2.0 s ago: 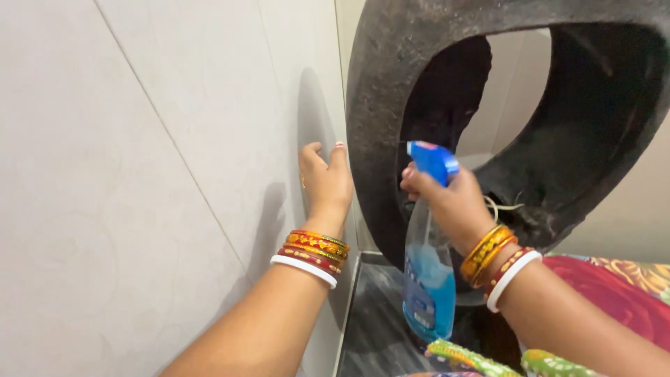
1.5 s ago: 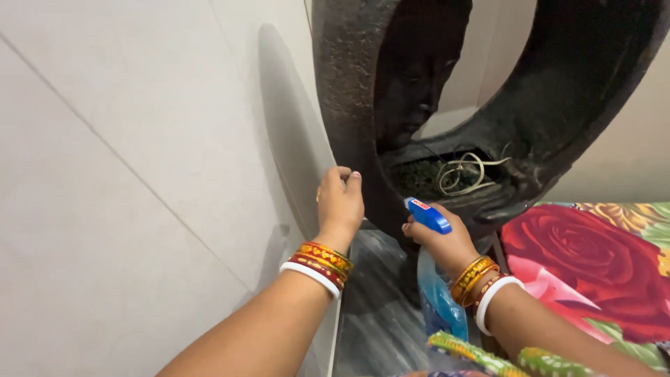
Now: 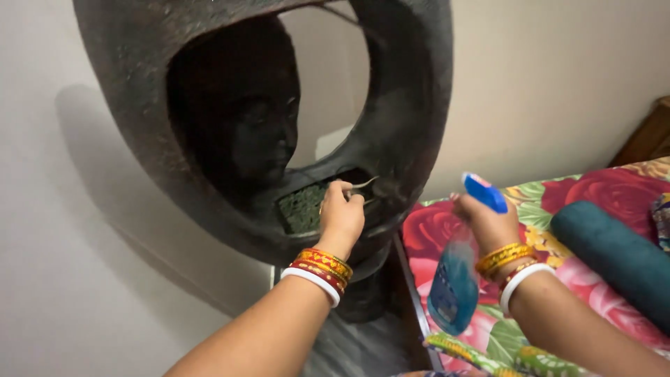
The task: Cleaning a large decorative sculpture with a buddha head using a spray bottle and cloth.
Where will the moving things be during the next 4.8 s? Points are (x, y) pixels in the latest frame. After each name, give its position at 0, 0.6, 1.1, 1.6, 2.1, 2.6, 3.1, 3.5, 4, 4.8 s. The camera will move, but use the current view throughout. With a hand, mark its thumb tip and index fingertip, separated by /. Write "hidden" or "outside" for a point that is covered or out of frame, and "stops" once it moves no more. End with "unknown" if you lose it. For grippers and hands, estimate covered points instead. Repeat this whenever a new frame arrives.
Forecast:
blue spray bottle: (462, 260) (497, 75) (514, 158) (415, 43) (212, 154) (219, 279) (282, 298) (317, 310) (329, 276) (466, 291)
left hand: (357, 195)/(348, 187) (377, 56)/(366, 49) (355, 70)/(345, 64) (250, 53)/(244, 44) (15, 84)/(25, 69) (72, 167)/(80, 159) (129, 195)/(136, 187) (159, 199)/(165, 191) (192, 201)/(192, 194) (333, 201)/(336, 195)
right hand: (460, 199)/(462, 199) outside (498, 84)/(502, 80) outside (182, 67)/(182, 67) (244, 189)/(250, 194) (294, 210)/(297, 214) (315, 234)/(319, 232) (309, 205)/(310, 193) (438, 246)/(448, 245)

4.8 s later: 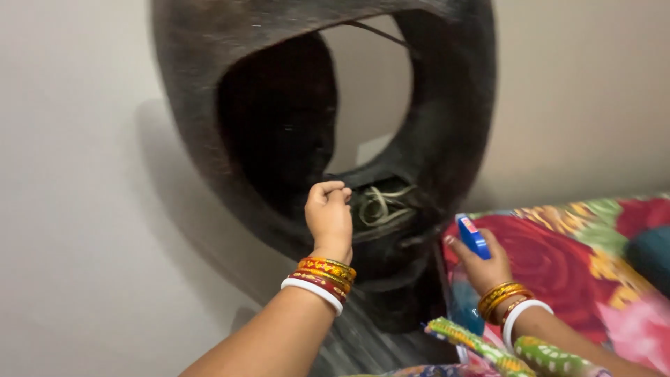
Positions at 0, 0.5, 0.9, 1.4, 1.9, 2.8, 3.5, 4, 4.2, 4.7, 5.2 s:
blue spray bottle: (466, 281) (627, 281) (623, 312) (619, 322) (628, 327) stops
beige checked cloth: hidden outside outside outside outside (506, 292) (247, 198) (117, 188) (107, 211) (121, 153) (236, 226)
left hand: (341, 189)/(344, 184) (502, 187)/(506, 184) (558, 187)/(565, 185) (574, 170)/(583, 170) (567, 171)/(577, 170) (514, 224)/(526, 199) (264, 148)/(271, 162) (176, 143)/(197, 133) (187, 174)/(228, 173) (131, 91)/(139, 110) (249, 191)/(255, 173)
right hand: (451, 239)/(463, 239) (622, 261)/(628, 278) (612, 309)/(615, 314) (598, 349)/(607, 353) outside (525, 273)/(537, 279) (300, 190)/(300, 185) (200, 120)/(195, 143) (170, 106)/(177, 132) (222, 138)/(232, 146) (275, 156)/(275, 159)

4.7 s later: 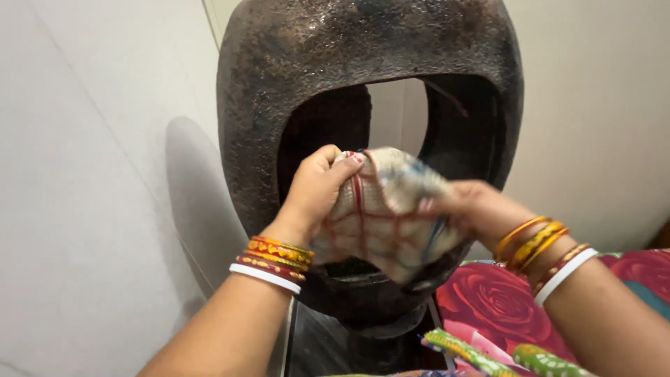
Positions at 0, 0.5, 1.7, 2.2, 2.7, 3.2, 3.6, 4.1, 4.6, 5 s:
beige checked cloth: (382, 215) (433, 281) outside outside outside hidden hidden hidden hidden hidden
white cloth with red stripe: hidden hidden outside outside (518, 206) (421, 27) (360, 41) (267, 83) (402, 53) (384, 21)
left hand: (356, 158)/(352, 172) (413, 248)/(409, 231) (601, 375)/(593, 369) (618, 341)/(617, 343) (483, 141)/(485, 150) (284, 122)/(202, 64) (261, 128)/(204, 80) (261, 118)/(219, 75) (268, 127)/(213, 77) (271, 124)/(213, 75)
right hand: (426, 205)/(419, 210) (440, 220)/(432, 222) outside outside (535, 178)/(550, 157) (392, 33)/outside (344, 33)/outside (253, 93)/(229, 76) (394, 49)/(397, 17) (381, 6)/outside

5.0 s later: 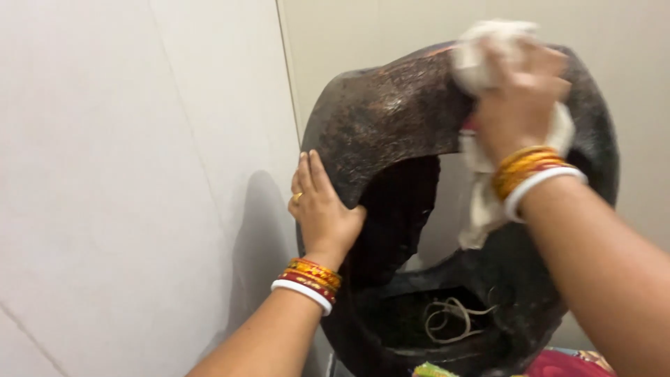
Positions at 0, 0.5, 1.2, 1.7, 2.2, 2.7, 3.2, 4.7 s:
white cloth with red stripe: (502, 105) (503, 132) (385, 219) (393, 237) (402, 155) (404, 340) (489, 156) (618, 123)
left hand: (360, 201)/(309, 152) (357, 203)/(313, 150) (302, 165)/(323, 174) (285, 163)/(324, 177) (288, 167)/(323, 175) (341, 184)/(301, 170) (439, 171)/(408, 83) (588, 69)/(545, 59)
right hand: (500, 89)/(485, 48) (481, 145)/(479, 99) (374, 227)/(343, 212) (356, 265)/(329, 242) (369, 135)/(353, 96) (381, 367)/(362, 351) (489, 166)/(471, 141) (626, 90)/(610, 64)

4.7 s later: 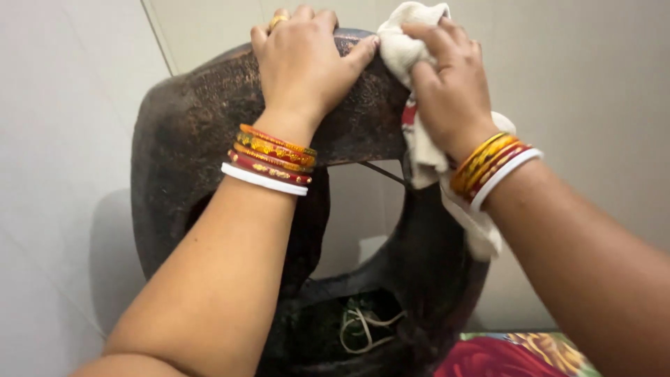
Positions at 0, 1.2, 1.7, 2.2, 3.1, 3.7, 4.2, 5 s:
white cloth with red stripe: (429, 105) (447, 156) (434, 166) (387, 145) (319, 111) (280, 124) (249, 135) (226, 342)
right hand: (429, 64)/(408, 31) (436, 172)/(424, 136) (430, 182)/(427, 145) (381, 163)/(369, 127) (238, 57)/(230, 32) unknown

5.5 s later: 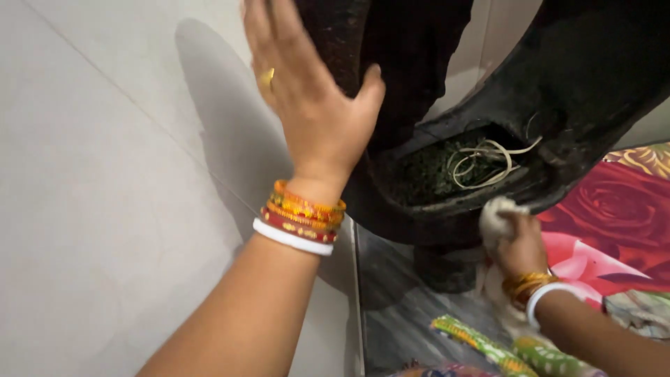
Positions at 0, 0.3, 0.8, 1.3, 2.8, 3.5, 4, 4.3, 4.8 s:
white cloth with red stripe: (500, 246) (479, 238) (430, 263) (388, 245) (313, 150) (414, 265) (574, 192) outside (664, 110)
left hand: (370, 70)/(280, 4) (375, 118)/(269, 77) (375, 121)/(275, 83) (370, 125)/(271, 85) (297, 126)/(266, 112) (404, 241)/(378, 229) (555, 156)/(541, 133) outside/(659, 33) outside
right hand: (500, 239)/(499, 214) (467, 219)/(467, 192) (458, 233)/(455, 207) (400, 221)/(390, 214) (377, 173)/(344, 132) (401, 195)/(371, 161) (596, 166)/(571, 162) outside outside

